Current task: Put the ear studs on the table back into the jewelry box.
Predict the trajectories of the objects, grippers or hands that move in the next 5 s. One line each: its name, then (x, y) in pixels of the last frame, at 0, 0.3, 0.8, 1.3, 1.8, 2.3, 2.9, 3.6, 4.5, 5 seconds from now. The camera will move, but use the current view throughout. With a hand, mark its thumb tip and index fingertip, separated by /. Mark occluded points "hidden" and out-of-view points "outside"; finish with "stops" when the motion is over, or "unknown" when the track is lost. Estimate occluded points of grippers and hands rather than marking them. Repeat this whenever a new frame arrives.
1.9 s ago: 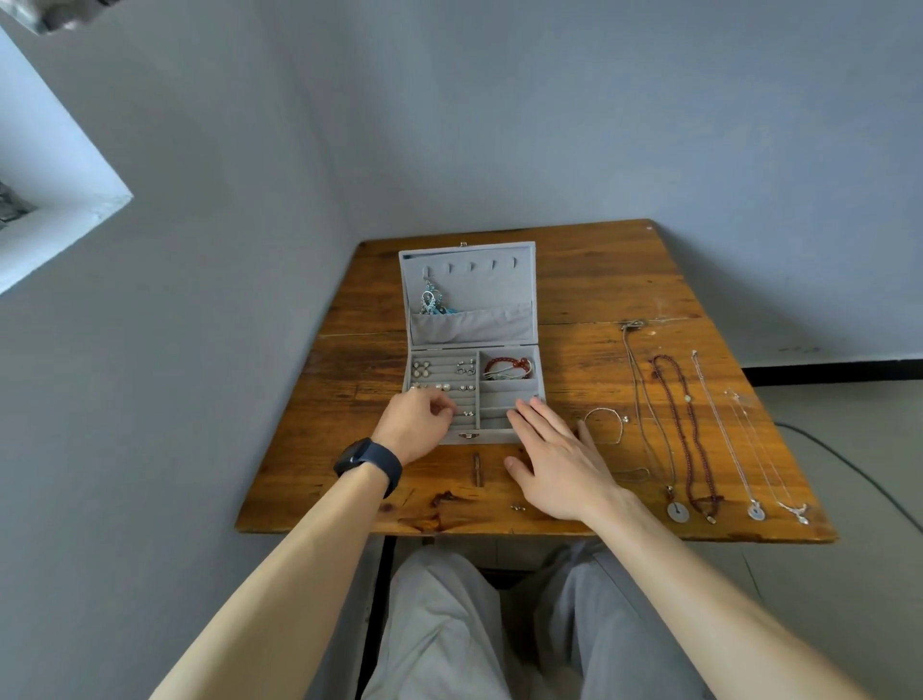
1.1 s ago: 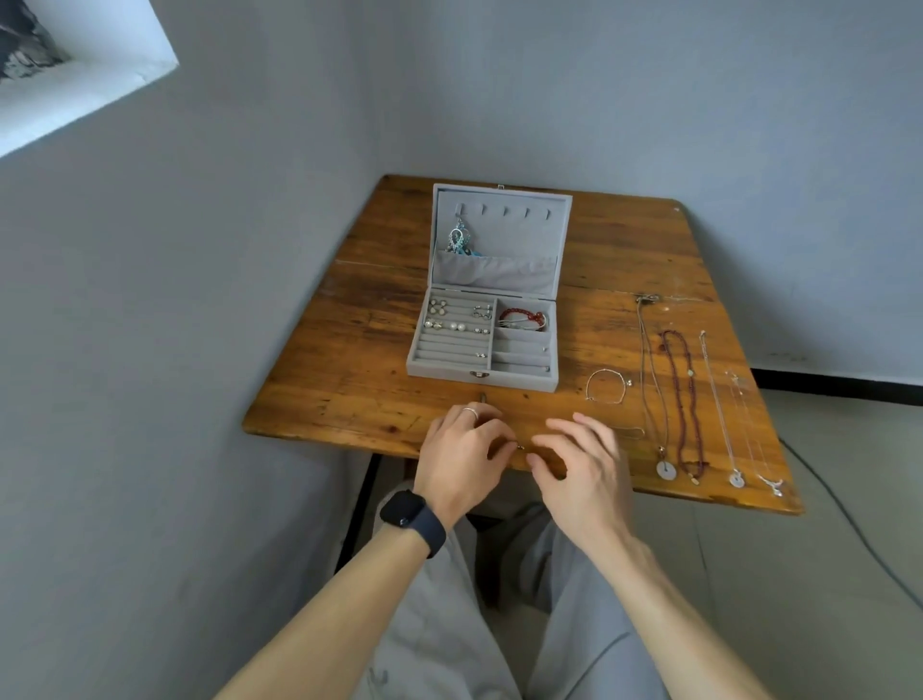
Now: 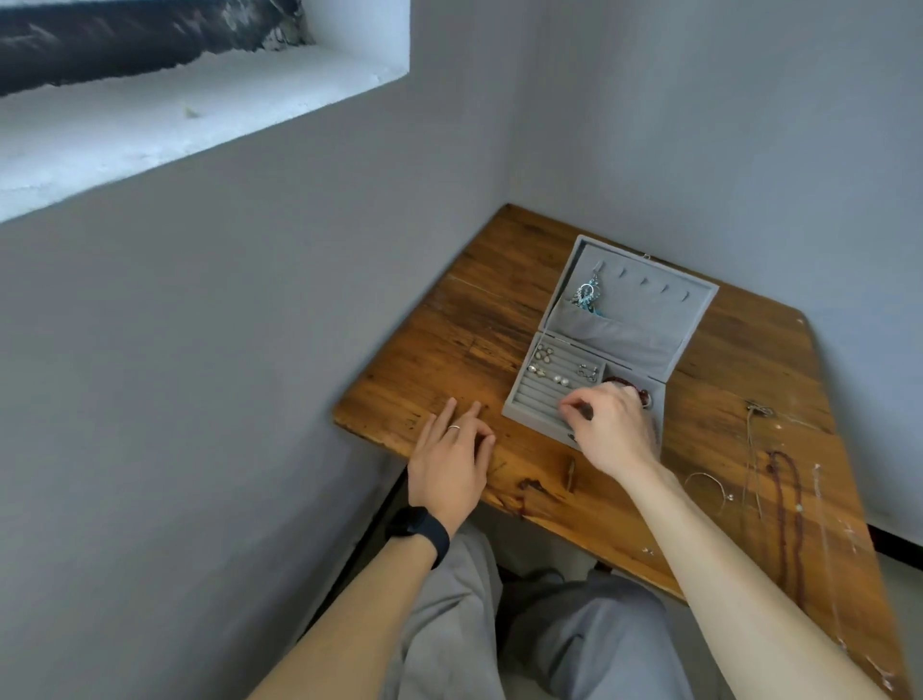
left hand: (490, 432)/(487, 435) (489, 433)/(486, 438) (488, 434)/(485, 439) (525, 392)/(524, 395) (549, 397)/(545, 404) (545, 403)/(546, 398) (542, 412)/(549, 400) (537, 411)/(550, 395) (647, 539)/(642, 533) (508, 448)/(507, 443)
right hand: (566, 405)/(563, 402) (556, 401)/(561, 394) (565, 414)/(562, 411) (581, 459)/(595, 431) (583, 463)/(598, 426) (585, 466)/(602, 426) (581, 468)/(602, 426) (653, 473)/(656, 437) (656, 564)/(661, 546) (651, 554)/(650, 549)

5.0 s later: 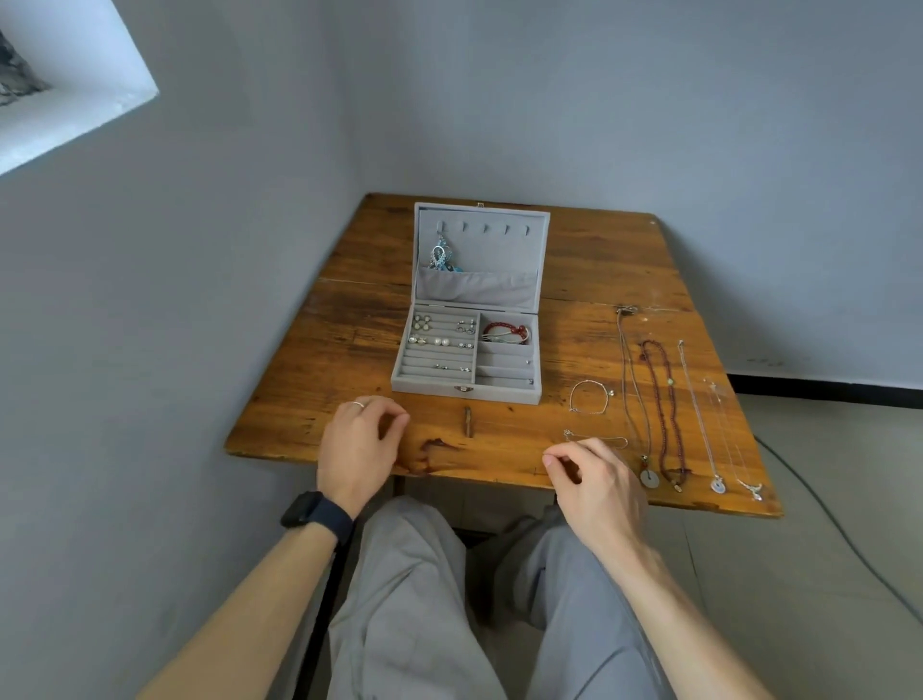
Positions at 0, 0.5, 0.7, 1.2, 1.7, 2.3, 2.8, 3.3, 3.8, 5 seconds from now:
small silver ear stud: (545, 455) (457, 372) (432, 356) (415, 361) hidden hidden hidden hidden hidden hidden
left hand: (402, 418)/(400, 414) (352, 392)/(356, 396) (348, 392)/(354, 395) (347, 392)/(352, 396) (348, 391)/(353, 395) (347, 389)/(352, 391) (401, 356)/(402, 358) (406, 354)/(406, 357) (407, 361)/(408, 359) (402, 378)/(407, 360)
right hand: (550, 464)/(548, 461) (463, 377)/(459, 373) (436, 360)/(434, 357) (412, 357)/(413, 357) (420, 352)/(417, 350) (447, 369)/(435, 352) (471, 402)/(482, 370) stops

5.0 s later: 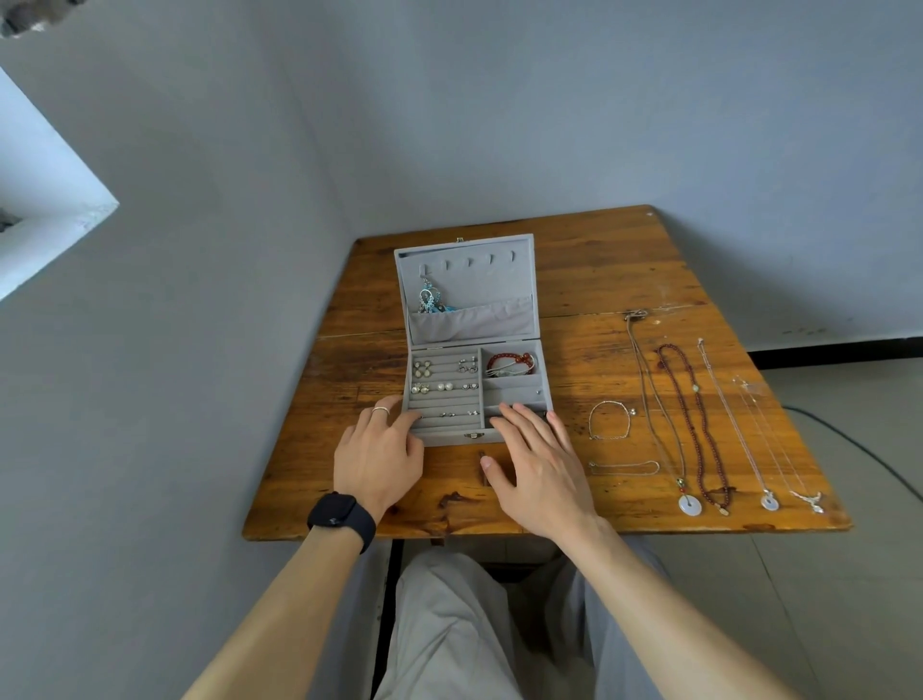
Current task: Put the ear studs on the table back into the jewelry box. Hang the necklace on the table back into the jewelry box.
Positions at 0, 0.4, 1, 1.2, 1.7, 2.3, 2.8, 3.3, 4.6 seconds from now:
silver bangle bracelet: (610, 420) (610, 420) (610, 420) (610, 420) (598, 422) (734, 487) (745, 531) (716, 538) (511, 387)
thin silver chain bracelet: (625, 465) (625, 465) (625, 465) (625, 465) (625, 465) (621, 469) (619, 472) (606, 492) (448, 475)
left hand: (409, 434)/(412, 413) (420, 429)/(427, 404) (557, 498)/(556, 451) (558, 501)/(557, 455) (560, 501)/(557, 455) (622, 486)/(621, 453) (606, 528)/(592, 499) (585, 530)/(580, 524) (423, 462)/(420, 464)
right hand: (487, 452)/(494, 416) (490, 450)/(492, 411) (639, 438)/(634, 419) (633, 432)/(627, 418) (620, 428)/(620, 431) (755, 457)/(742, 456) (773, 518)/(758, 519) (729, 516)/(718, 521) (516, 369)/(512, 373)

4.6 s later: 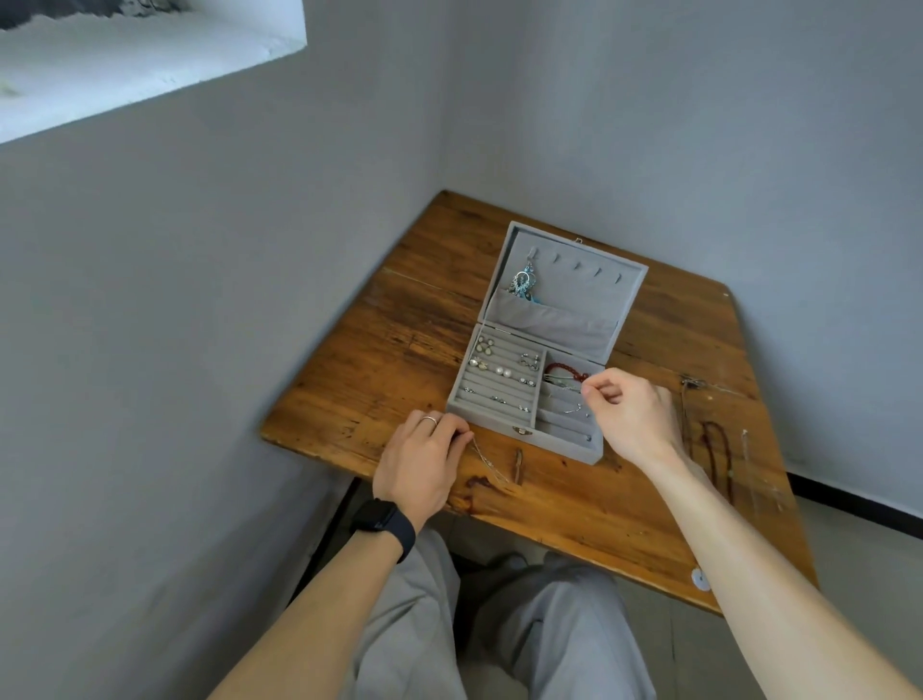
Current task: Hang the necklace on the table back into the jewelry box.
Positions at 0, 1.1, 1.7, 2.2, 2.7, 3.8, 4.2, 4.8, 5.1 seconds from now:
thin silver chain bracelet: (486, 458) (488, 462) (563, 430) (575, 411) (570, 403) hidden hidden hidden hidden
cord necklace with round pendant: (686, 473) (686, 473) (686, 473) (686, 473) (686, 473) (686, 473) (686, 473) (686, 488) (691, 530)
left hand: (465, 435)/(461, 436) (470, 437)/(467, 432) (569, 410)/(564, 409) (554, 387)/(551, 390) (537, 381)/(538, 378) (620, 499)/(630, 460) (631, 547)/(630, 494) (712, 522)/(682, 561) (726, 526)/(728, 534)
right hand: (589, 386)/(582, 388) (606, 413)/(589, 395) (570, 441)/(561, 448) (609, 421)/(601, 427) (596, 409)/(608, 416) (690, 555)/(705, 534) (712, 587)/(727, 578) (705, 571)/(719, 581) (728, 638)/(745, 651)

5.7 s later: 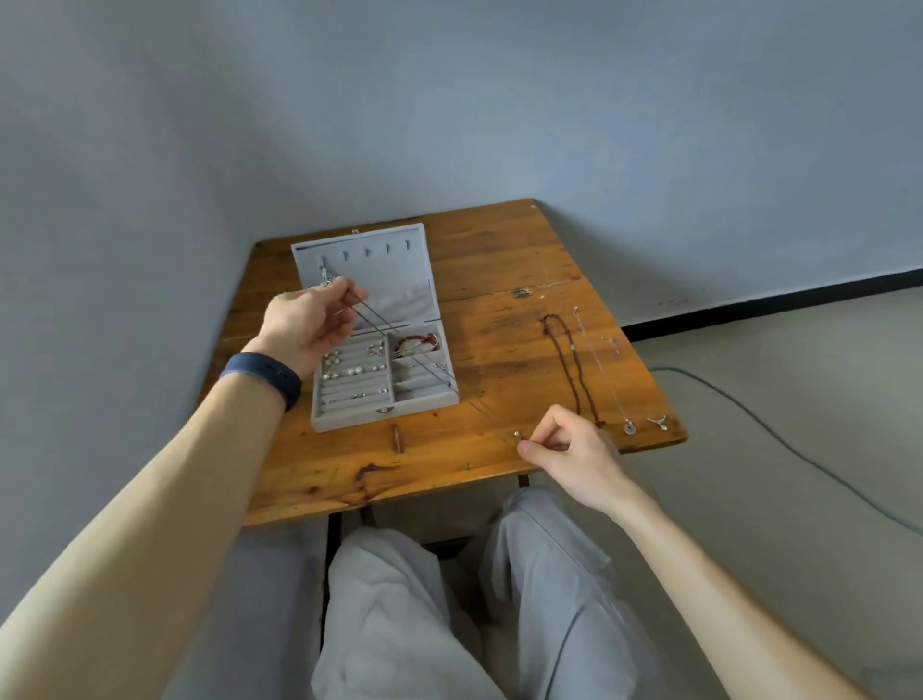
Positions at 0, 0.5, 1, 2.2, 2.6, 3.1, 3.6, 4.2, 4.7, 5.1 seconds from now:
cord necklace with round pendant: (425, 364) (344, 303) (337, 227) (358, 222) (360, 251) (362, 273) (368, 262) (370, 273) stops
left hand: (344, 280)/(355, 287) (233, 220)/(248, 234) (252, 116)/(266, 130) (315, 144)/(326, 164) (323, 194)/(329, 202) (345, 237)/(340, 230) (353, 220)/(351, 211) (356, 253)/(357, 247) (349, 256)/(357, 243) (346, 265)/(359, 253)
right hand: (518, 446)/(536, 449) (422, 299)/(420, 296) (376, 281)/(373, 280) (349, 239)/(348, 237) (372, 274)/(389, 291) (375, 295)/(390, 304) (356, 244)/(357, 253) (367, 251)/(362, 246) (371, 241)/(366, 254) (367, 260)/(364, 267)

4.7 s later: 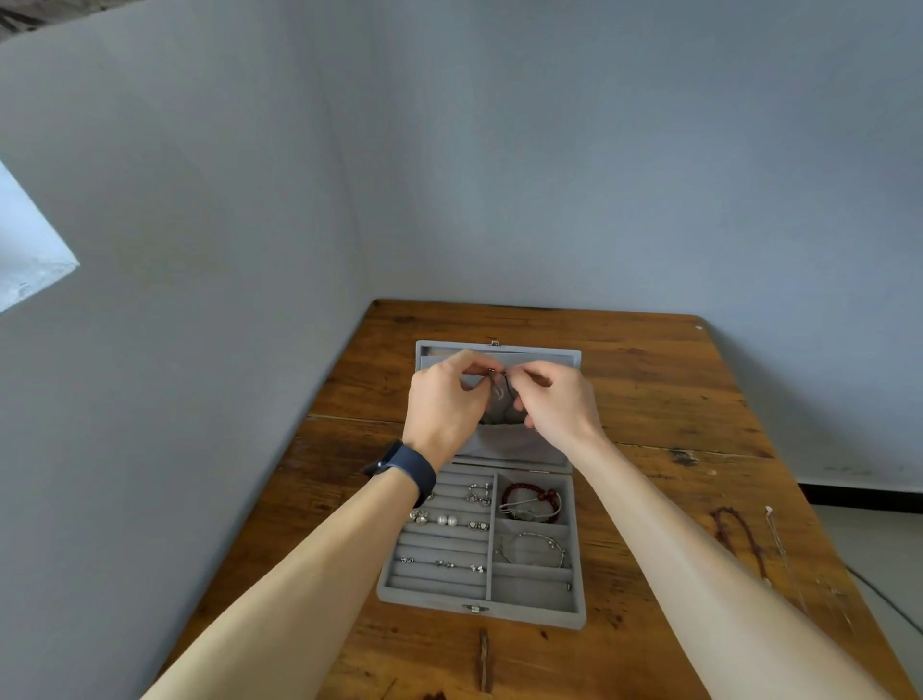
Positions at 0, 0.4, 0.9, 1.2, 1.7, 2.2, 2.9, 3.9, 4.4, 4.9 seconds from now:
dark red beaded necklace: (740, 541) (740, 541) (740, 541) (740, 541) (740, 541) (740, 541) (740, 541) (740, 541) (721, 567) (723, 598)
left hand: (483, 380)/(498, 367) (477, 389)/(498, 381) (483, 374)/(483, 364) (479, 364)/(479, 363) (490, 384)/(480, 382) (489, 410)/(493, 385) (476, 426)/(483, 401) outside/(647, 686) outside/(644, 688) outside
right hand: (515, 367)/(504, 380) (504, 389)/(497, 394) (514, 372)/(510, 380) (514, 360)/(517, 365) (506, 397)/(511, 396) (523, 437)/(520, 431) (525, 458)/(519, 423) outside outside outside

